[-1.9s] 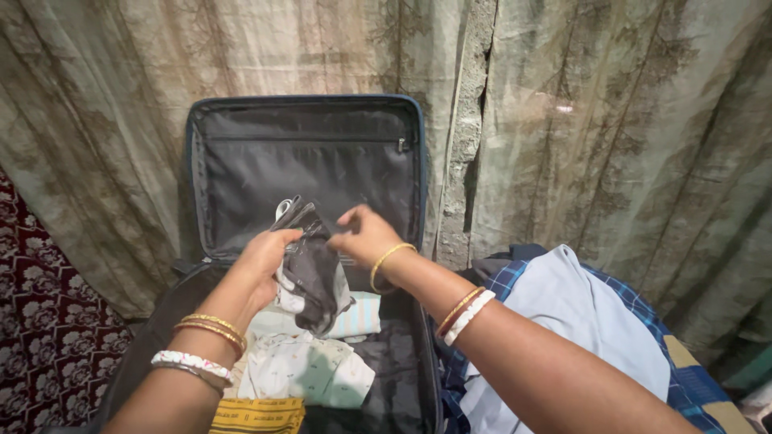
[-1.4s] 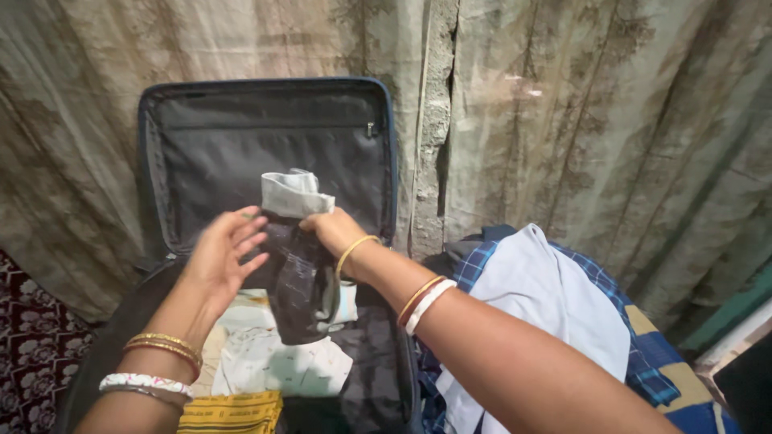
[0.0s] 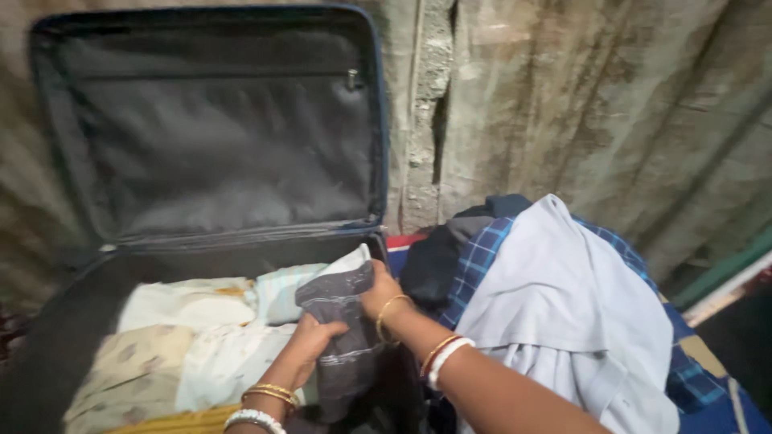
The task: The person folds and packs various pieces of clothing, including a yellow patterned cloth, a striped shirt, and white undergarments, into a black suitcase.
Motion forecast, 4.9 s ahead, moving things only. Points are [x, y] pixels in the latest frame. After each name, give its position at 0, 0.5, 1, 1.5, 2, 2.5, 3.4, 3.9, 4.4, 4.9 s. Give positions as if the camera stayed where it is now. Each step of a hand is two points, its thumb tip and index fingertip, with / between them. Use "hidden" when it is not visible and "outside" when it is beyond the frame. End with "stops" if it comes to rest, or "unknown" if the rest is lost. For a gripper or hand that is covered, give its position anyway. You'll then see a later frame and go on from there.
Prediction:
small dark gray garment with white trim: [345, 319] [334, 338] [326, 337] [338, 282] [336, 285] [334, 288] [356, 290] stops
pale lavender long-sleeved shirt: [567, 313] [567, 313] [567, 313] [567, 313] [567, 313] [567, 313] [567, 313] [546, 337] [556, 323] [411, 301]
left hand: [346, 326]/[343, 302] [325, 325]/[330, 310] [329, 336]/[330, 309] [332, 287]/[334, 277] [332, 323]/[328, 284] [330, 329]/[327, 290] [422, 299]/[406, 248] [511, 332]/[483, 257] [452, 226]/[452, 224] [259, 181]/[274, 171]
right hand: [367, 292]/[370, 258] [331, 338]/[326, 263] [341, 311]/[328, 288] [341, 323]/[339, 279] [333, 322]/[346, 286] [329, 329]/[342, 294] [419, 273]/[424, 266] [522, 267]/[533, 253] [427, 201]/[434, 171] [392, 266]/[405, 252]

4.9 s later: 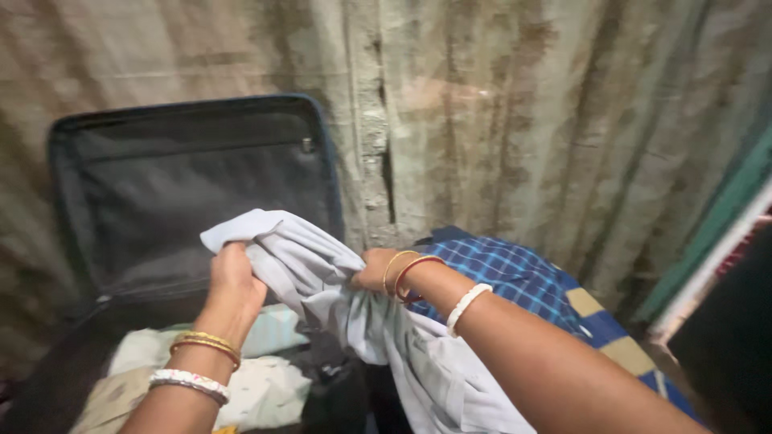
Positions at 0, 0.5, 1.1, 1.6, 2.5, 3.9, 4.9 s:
pale lavender long-sleeved shirt: [356, 307] [236, 301] [195, 308] [269, 336] [232, 322] [258, 300] [275, 335]
left hand: [243, 225]/[256, 217] [172, 233]/[193, 227] [111, 209]/[134, 200] [192, 263]/[173, 296] [129, 248]/[150, 248] [267, 300]/[263, 296] [238, 270]/[241, 239]
right hand: [351, 287]/[367, 278] [217, 222]/[229, 219] [228, 302]/[234, 278] [253, 227]/[249, 235] [259, 241]/[266, 238] [237, 151]/[214, 142] [248, 238]/[249, 222]

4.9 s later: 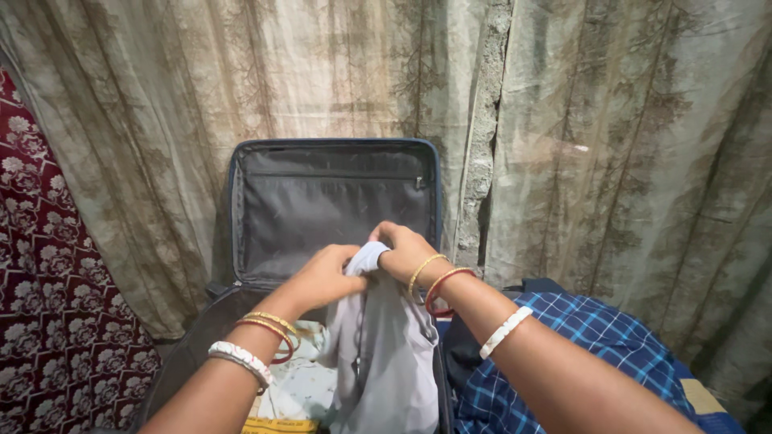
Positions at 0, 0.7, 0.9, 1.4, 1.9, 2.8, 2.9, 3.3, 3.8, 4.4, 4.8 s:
pale lavender long-sleeved shirt: [384, 344] [358, 291] [355, 269] [338, 289] [347, 319] [352, 330] [355, 326] [353, 330] [371, 315] [357, 296] [344, 217]
left hand: [363, 281]/[367, 257] [281, 219]/[286, 214] [292, 170]/[286, 125] [289, 195]/[294, 182] [280, 262]/[293, 263] [347, 235]/[357, 238] [342, 227]/[353, 233] [341, 242]/[353, 225] [345, 311]/[341, 294] [297, 291]/[292, 285] [223, 145]/[227, 128]
right hand: [373, 256]/[373, 244] [388, 220]/[377, 228] [365, 202]/[352, 138] [378, 189]/[371, 167] [404, 244]/[400, 250] [349, 232]/[343, 216] [350, 232]/[345, 213] [353, 232]/[352, 214] [362, 227]/[358, 228] [384, 224]/[385, 210] [398, 128]/[384, 112]

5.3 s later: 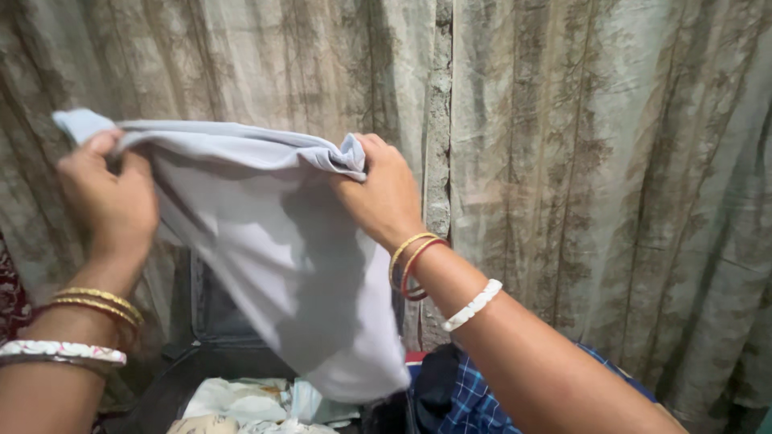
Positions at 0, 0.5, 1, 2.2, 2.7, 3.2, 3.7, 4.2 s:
pale lavender long-sleeved shirt: [283, 241] [326, 331] [327, 345] [297, 339] [424, 332] [471, 396] [474, 393] [455, 405]
left hand: [128, 147]/[125, 133] [259, 276]/[265, 280] [294, 328]/[323, 336] [235, 254]/[269, 252] [451, 315]/[463, 319] [543, 382]/[536, 350] [538, 384]/[506, 332] [515, 403]/[511, 359]
right hand: [332, 171]/[342, 162] [342, 249]/[312, 251] [353, 239]/[330, 247] [347, 252]/[339, 265] [487, 288]/[456, 296] [571, 348]/[546, 344] [569, 342]/[548, 339] [490, 375]/[480, 356]

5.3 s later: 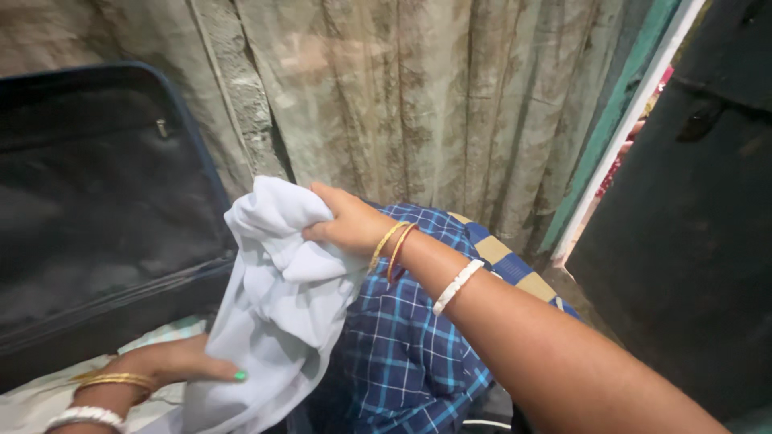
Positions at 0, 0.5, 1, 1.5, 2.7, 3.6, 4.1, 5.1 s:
pale lavender long-sleeved shirt: [277, 307] [291, 301] [301, 290] [191, 266] [294, 319] [284, 328] stops
left hand: [237, 376]/[242, 353] [201, 344]/[166, 283] [277, 342]/[264, 295] [74, 326]/[68, 311] [383, 281]/[361, 239] [386, 301]/[374, 267] [386, 311]/[375, 270] [376, 269]/[349, 232]
right hand: [305, 235]/[304, 209] [345, 229]/[346, 207] [353, 228]/[355, 207] [226, 183]/[229, 172] [402, 235]/[411, 215] [335, 258]/[337, 240] [337, 276]/[336, 231] [343, 287]/[355, 226]

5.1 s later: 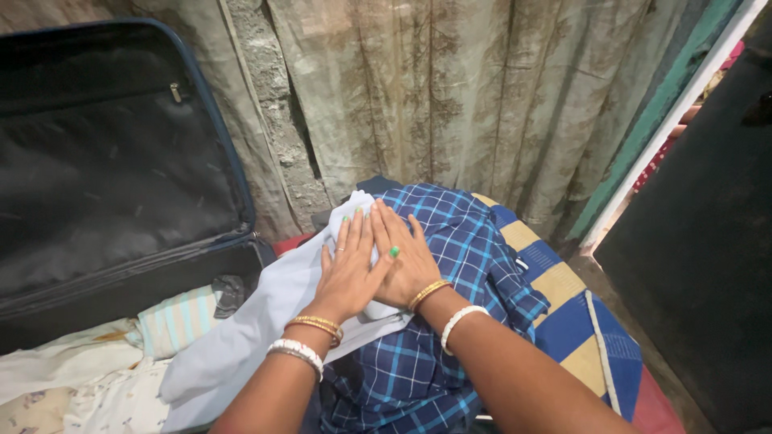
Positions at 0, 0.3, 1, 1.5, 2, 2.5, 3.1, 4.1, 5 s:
pale lavender long-sleeved shirt: [296, 307] [297, 304] [294, 310] [299, 299] [351, 275] [336, 280] [334, 282] [347, 286] [342, 287]
left hand: [393, 254]/[367, 213] [393, 235]/[366, 204] [353, 296]/[336, 255] [356, 272]/[336, 230] [428, 271]/[410, 228] [411, 299]/[410, 255] [369, 249]/[355, 214] [356, 267]/[341, 250] [290, 233]/[289, 232]
right hand: [358, 270]/[373, 207] [356, 303]/[374, 217] [358, 264]/[378, 219] [363, 220]/[382, 192] [413, 219]/[424, 191] [383, 240]/[375, 225] [366, 250]/[364, 211] [388, 239]/[398, 201] [389, 240]/[398, 204]

